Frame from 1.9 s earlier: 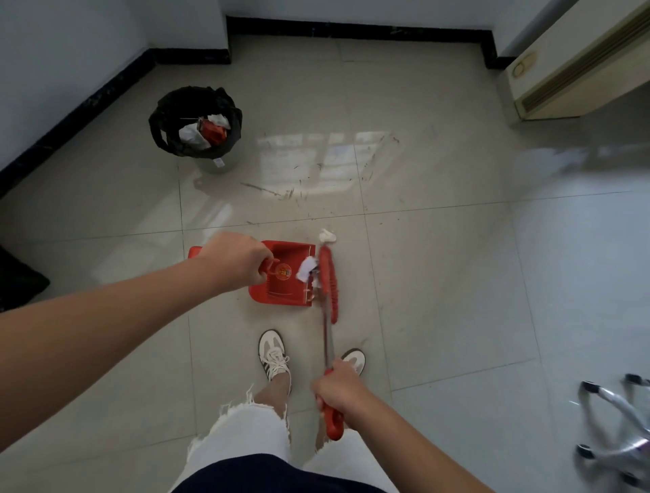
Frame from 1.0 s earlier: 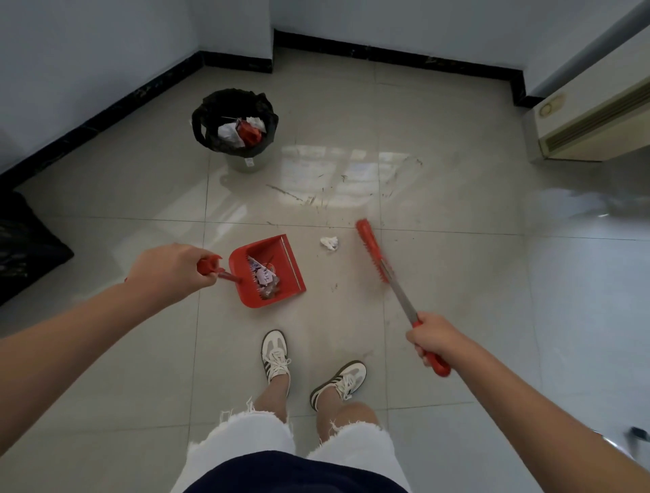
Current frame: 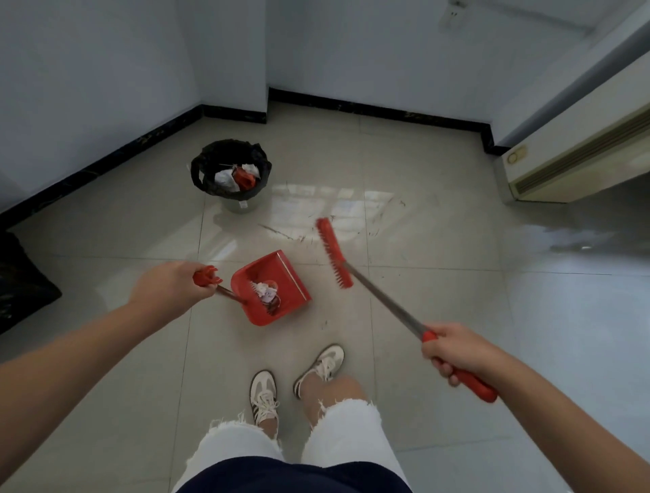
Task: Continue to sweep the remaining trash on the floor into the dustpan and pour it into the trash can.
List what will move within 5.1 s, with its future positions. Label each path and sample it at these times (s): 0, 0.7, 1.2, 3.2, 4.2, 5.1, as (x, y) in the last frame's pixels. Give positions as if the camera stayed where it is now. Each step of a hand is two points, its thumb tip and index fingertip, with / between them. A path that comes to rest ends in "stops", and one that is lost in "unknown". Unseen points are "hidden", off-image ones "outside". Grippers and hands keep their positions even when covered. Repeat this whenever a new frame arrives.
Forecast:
red broom with metal pole: (376, 292) (434, 177) (319, 198) hidden hidden hidden
red long-handled dustpan: (259, 292) (324, 178) (306, 169) hidden hidden (205, 101)
pile of paper scraps: (267, 297) (328, 182) hidden hidden hidden (189, 94)
crumpled white tissue: (263, 290) (334, 164) hidden hidden hidden hidden
left hand: (218, 281)/(213, 280) (302, 166)/(301, 166) (285, 176)/(282, 178) unknown
right hand: (430, 359)/(415, 349) (445, 206)/(445, 207) (359, 246)/(342, 238) unknown

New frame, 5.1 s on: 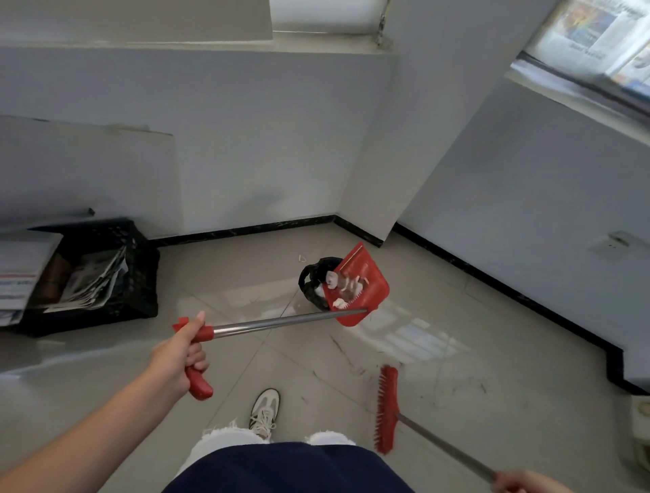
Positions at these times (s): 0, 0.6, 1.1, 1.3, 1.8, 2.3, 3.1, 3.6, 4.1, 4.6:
red broom with metal pole: hidden (413, 380) (409, 398) (415, 406) (465, 424) (465, 411) (399, 244) (347, 211) (291, 230) (319, 214)
red long-handled dustpan: (353, 298) (354, 284) (351, 275) (360, 284) (408, 361) (307, 347) (258, 255) (280, 223) (264, 223) (243, 224)
left hand: (204, 317)/(188, 340) (210, 368)/(215, 391) (200, 410)/(193, 421) (180, 400)/(173, 417) (278, 285)/(254, 295) (295, 323)/(281, 312) (243, 250)/(226, 241) (262, 242)/(256, 223) (247, 232)/(236, 227) (216, 205)/(208, 208)

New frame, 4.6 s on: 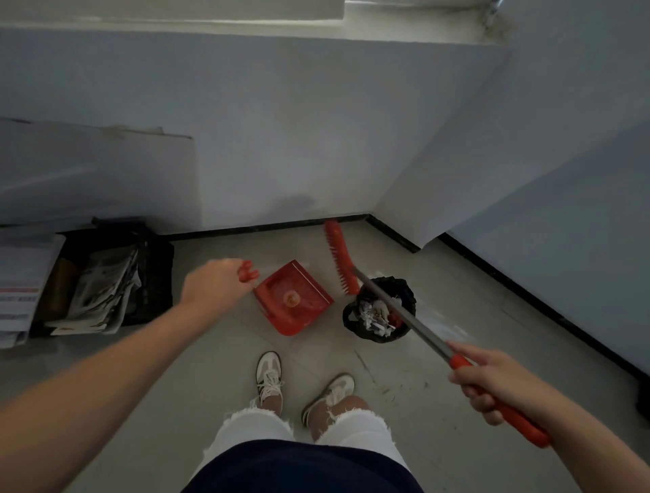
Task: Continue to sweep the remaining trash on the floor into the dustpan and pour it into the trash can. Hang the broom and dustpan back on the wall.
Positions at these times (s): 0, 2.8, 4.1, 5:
red broom with metal pole: (398, 310) hidden outside outside
red long-handled dustpan: (289, 299) hidden outside outside

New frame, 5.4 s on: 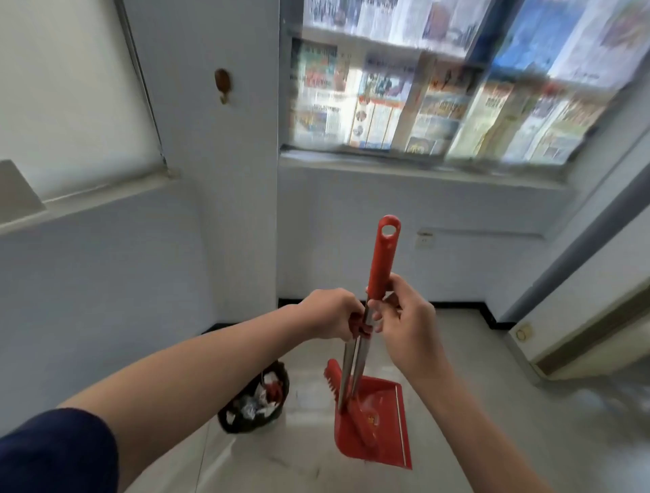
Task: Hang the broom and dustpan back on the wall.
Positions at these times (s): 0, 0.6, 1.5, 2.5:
red broom with metal pole: (364, 346) (294, 215) (207, 176) (222, 194)
red long-handled dustpan: (370, 419) (312, 286) (210, 235) (229, 249)
left hand: (352, 330)/(358, 325) (284, 205)/(287, 200) (218, 177)/(218, 178) (228, 186)/(231, 179)
right hand: (377, 301)/(369, 282) (297, 166)/(286, 151) (218, 135)/(216, 138) (229, 148)/(231, 151)

